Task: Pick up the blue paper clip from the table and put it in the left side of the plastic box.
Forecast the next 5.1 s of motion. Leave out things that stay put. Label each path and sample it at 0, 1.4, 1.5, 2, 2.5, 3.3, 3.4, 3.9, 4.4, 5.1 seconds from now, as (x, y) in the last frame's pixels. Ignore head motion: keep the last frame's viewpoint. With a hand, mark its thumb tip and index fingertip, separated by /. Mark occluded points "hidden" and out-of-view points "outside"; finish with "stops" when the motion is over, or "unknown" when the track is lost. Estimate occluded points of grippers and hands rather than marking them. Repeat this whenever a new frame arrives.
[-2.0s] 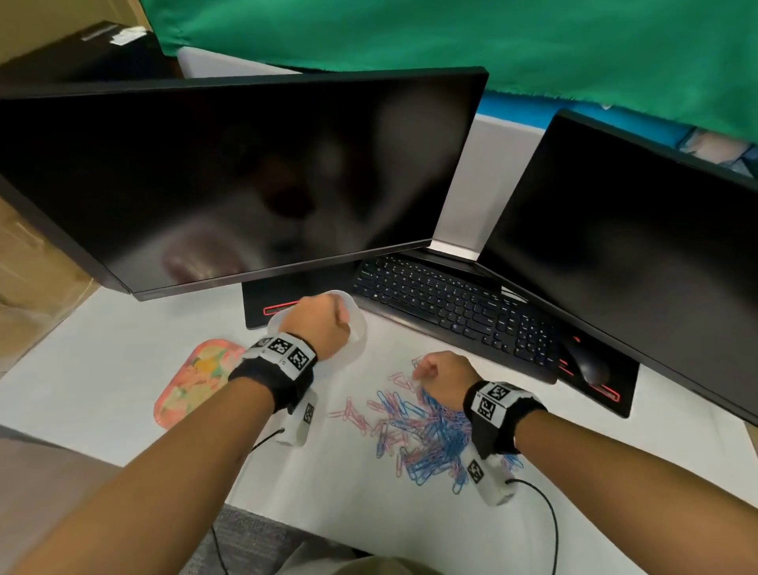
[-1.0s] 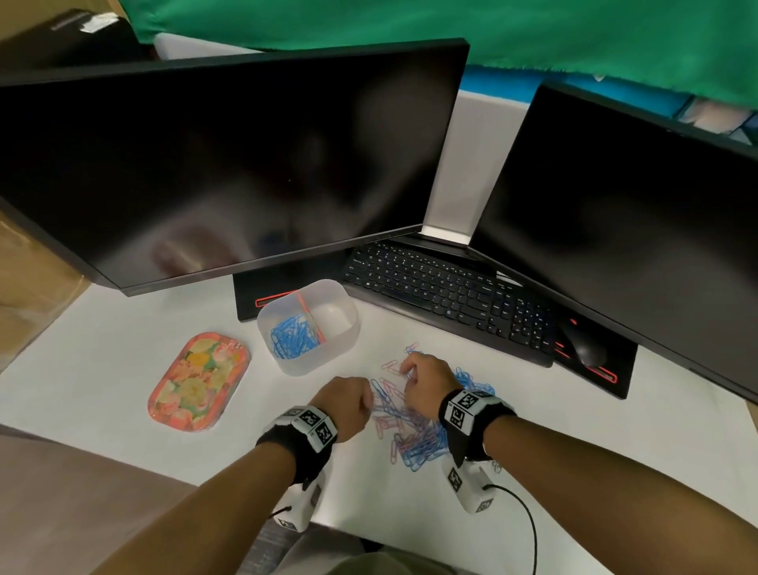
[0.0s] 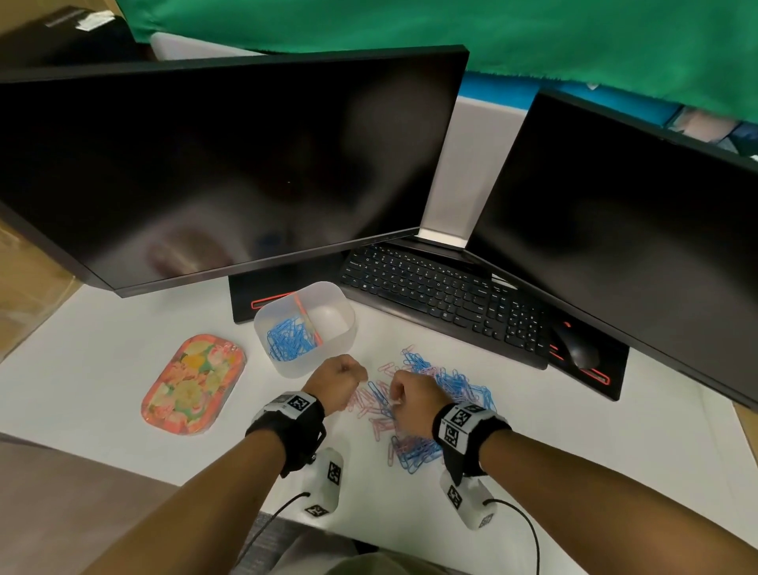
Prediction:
bunch of blue paper clips: hidden (316, 350) (292, 339) hidden hidden hidden hidden hidden hidden hidden
left hand: (360, 377)/(361, 381) (321, 322)/(331, 338) (298, 309)/(309, 313) (273, 287)/(272, 290) (365, 358)/(376, 361) (411, 428)/(412, 433) (409, 423)/(414, 432) (388, 407)/(407, 402) (388, 386)/(402, 381) (403, 439)/(404, 438)
right hand: (400, 409)/(394, 403) (359, 360)/(349, 366) (347, 355)/(339, 359) (301, 320)/(289, 318) (407, 361)/(392, 361) (467, 455)/(464, 449) (470, 453)/(462, 446) (469, 440)/(459, 424) (470, 423)/(452, 405) (470, 465)/(471, 459)

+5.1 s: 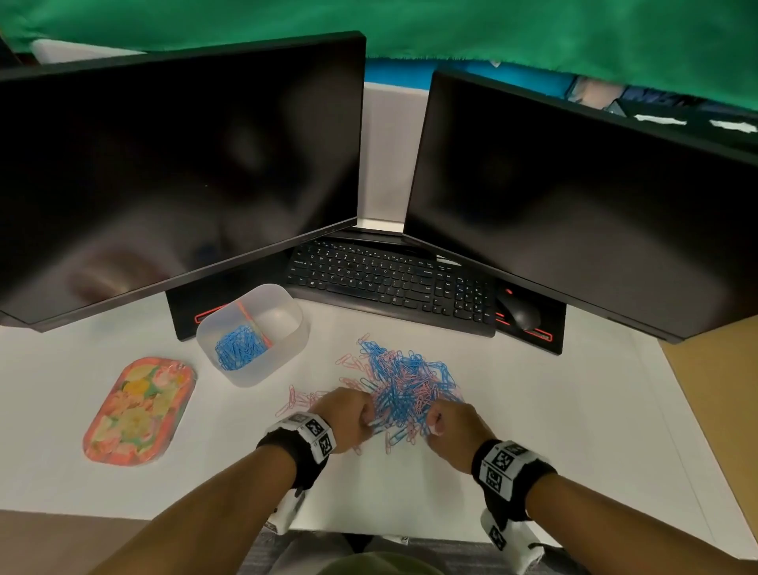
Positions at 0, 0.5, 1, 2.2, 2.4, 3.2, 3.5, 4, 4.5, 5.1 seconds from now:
left hand: (366, 425)/(367, 424) (359, 407)/(364, 411) (339, 378)/(361, 376) (191, 298)/(196, 299) (240, 312)/(250, 308) (334, 415)/(336, 416) (328, 418)/(325, 420) (336, 408)/(342, 394) (333, 387)/(337, 389) (343, 358)/(345, 379)
right hand: (433, 438)/(432, 432) (438, 431)/(428, 423) (429, 391)/(414, 390) (241, 298)/(235, 305) (301, 305)/(297, 312) (374, 419)/(370, 420) (379, 412)/(381, 420) (385, 392)/(375, 395) (367, 373)/(367, 379) (412, 366)/(405, 377)

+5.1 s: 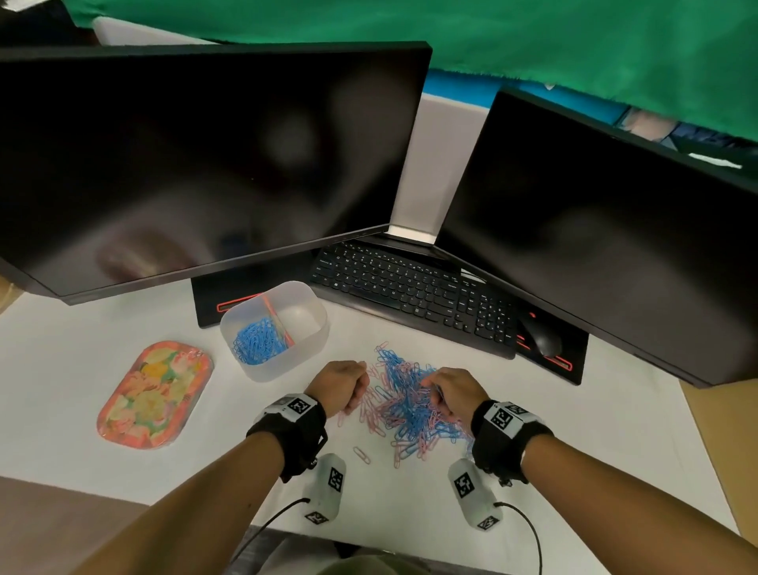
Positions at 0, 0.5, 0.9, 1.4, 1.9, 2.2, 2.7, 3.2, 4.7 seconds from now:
bunch of blue paper clips: hidden hidden hidden hidden hidden (465, 366) (444, 353) (305, 327) hidden
bunch of blue paper clips: hidden hidden hidden hidden hidden hidden (362, 366) (245, 340) hidden
left hand: (362, 365)/(364, 387) (385, 363)/(395, 356) (385, 369)/(388, 367) (374, 370)/(385, 372) (378, 384)/(378, 383) (374, 384)/(375, 385) (364, 364)/(383, 362) (249, 300)/(260, 301) (354, 375)/(357, 370)
right hand: (431, 381)/(423, 391) (471, 380)/(477, 400) (482, 396)/(476, 388) (469, 386)/(463, 391) (460, 375)/(467, 378) (464, 363)/(480, 368) (438, 338)/(440, 342) (298, 303)/(292, 302) (473, 397)/(460, 396)

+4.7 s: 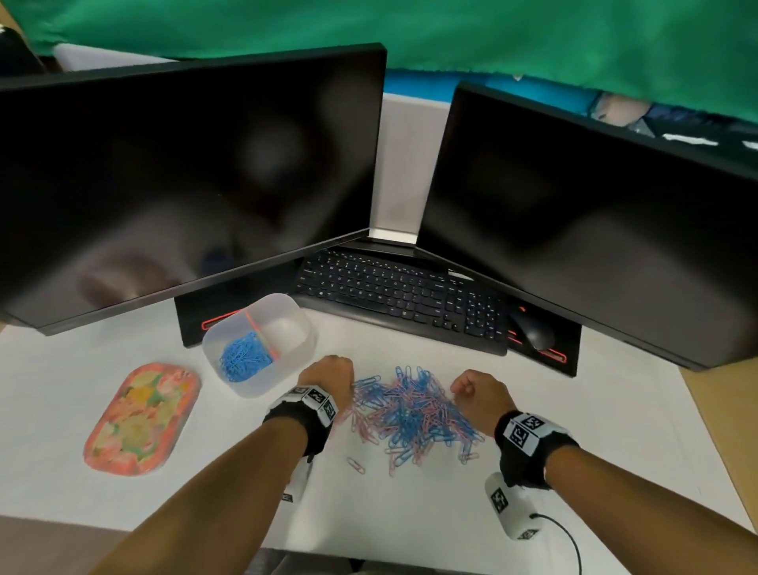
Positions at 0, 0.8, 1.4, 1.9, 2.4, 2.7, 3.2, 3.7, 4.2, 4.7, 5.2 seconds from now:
bunch of blue paper clips: hidden (337, 381) hidden hidden hidden hidden (353, 371) (282, 361) hidden hidden hidden
bunch of blue paper clips: hidden hidden (430, 385) hidden hidden hidden (414, 386) (351, 364) hidden hidden hidden
left hand: (343, 383)/(347, 378) (338, 376)/(346, 371) (359, 384)/(366, 383) (342, 369)/(359, 368) (360, 372)/(365, 378) (358, 388)/(362, 387) (359, 371)/(369, 363) (278, 330)/(292, 343) (203, 311)/(211, 319) (222, 310)/(230, 317) (353, 406)/(365, 409)
right hand: (466, 397)/(452, 397) (405, 400)/(411, 407) (434, 387)/(422, 384) (421, 421)/(409, 419) (406, 424)/(418, 428) (419, 412)/(417, 420) (422, 393)/(408, 387) (347, 350)/(343, 355) (242, 334)/(241, 336) (261, 328)/(251, 321) (423, 404)/(413, 408)

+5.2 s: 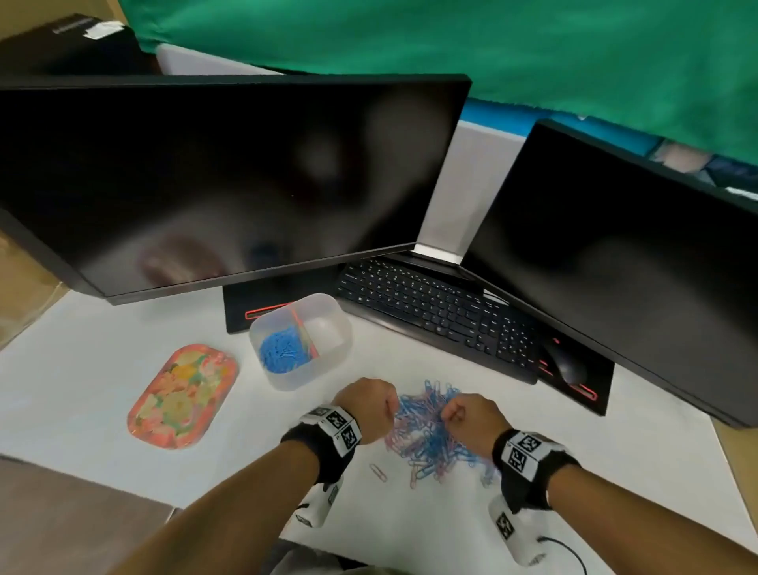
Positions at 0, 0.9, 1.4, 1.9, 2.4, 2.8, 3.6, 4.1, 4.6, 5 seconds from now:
left hand: (385, 412)/(396, 418) (394, 426)/(405, 427) (404, 421)/(407, 422) (396, 406)/(412, 392) (408, 409)/(416, 413) (404, 428)/(406, 427) (380, 395)/(384, 391) (377, 438)/(377, 439) (378, 441)/(379, 440) (383, 412)/(383, 417)
right hand: (452, 421)/(442, 424) (473, 475)/(462, 443) (447, 434)/(461, 443) (450, 430)/(442, 428) (458, 433)/(443, 420) (456, 434)/(434, 417) (454, 452)/(431, 452) (452, 450)/(428, 446) (438, 437)/(429, 434) (430, 415)/(436, 428)

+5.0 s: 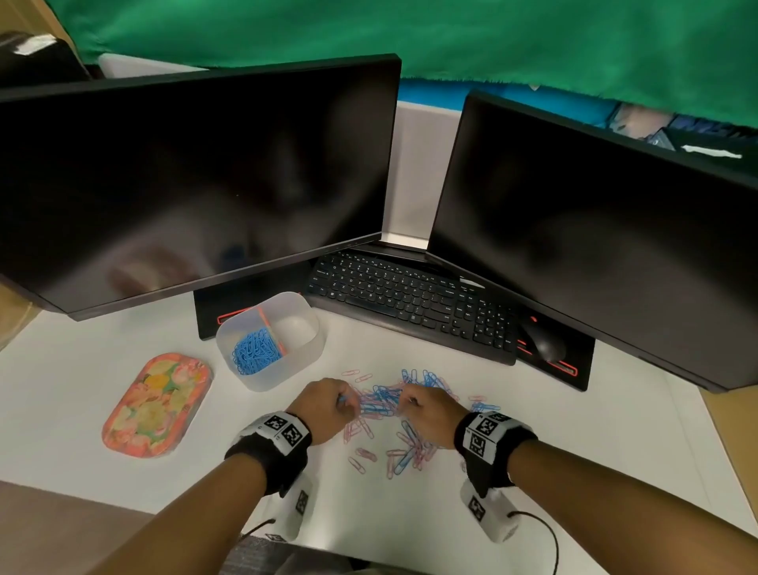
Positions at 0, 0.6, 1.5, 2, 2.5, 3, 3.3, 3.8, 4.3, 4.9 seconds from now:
bunch of blue paper clips: (342, 401) (253, 342) hidden hidden hidden hidden hidden hidden hidden hidden
bunch of blue paper clips: hidden hidden hidden hidden hidden hidden hidden (414, 395) (404, 392) (392, 387)
left hand: (355, 404)/(356, 410) (248, 350)/(255, 340) (252, 341)/(248, 330) (323, 353)/(330, 347) (366, 398)/(369, 392) (358, 397)/(366, 392) (363, 399)/(370, 390) (357, 390)/(362, 390) (352, 404)/(353, 406) (348, 380)/(366, 376)
right hand: (403, 403)/(408, 416) (288, 337)/(281, 340) (360, 345)/(350, 342) (416, 428)/(400, 431) (422, 492)/(412, 485) (415, 439)/(400, 438) (414, 421)/(401, 416) (407, 406)/(400, 400) (393, 398)/(386, 404) (403, 388)/(387, 385)

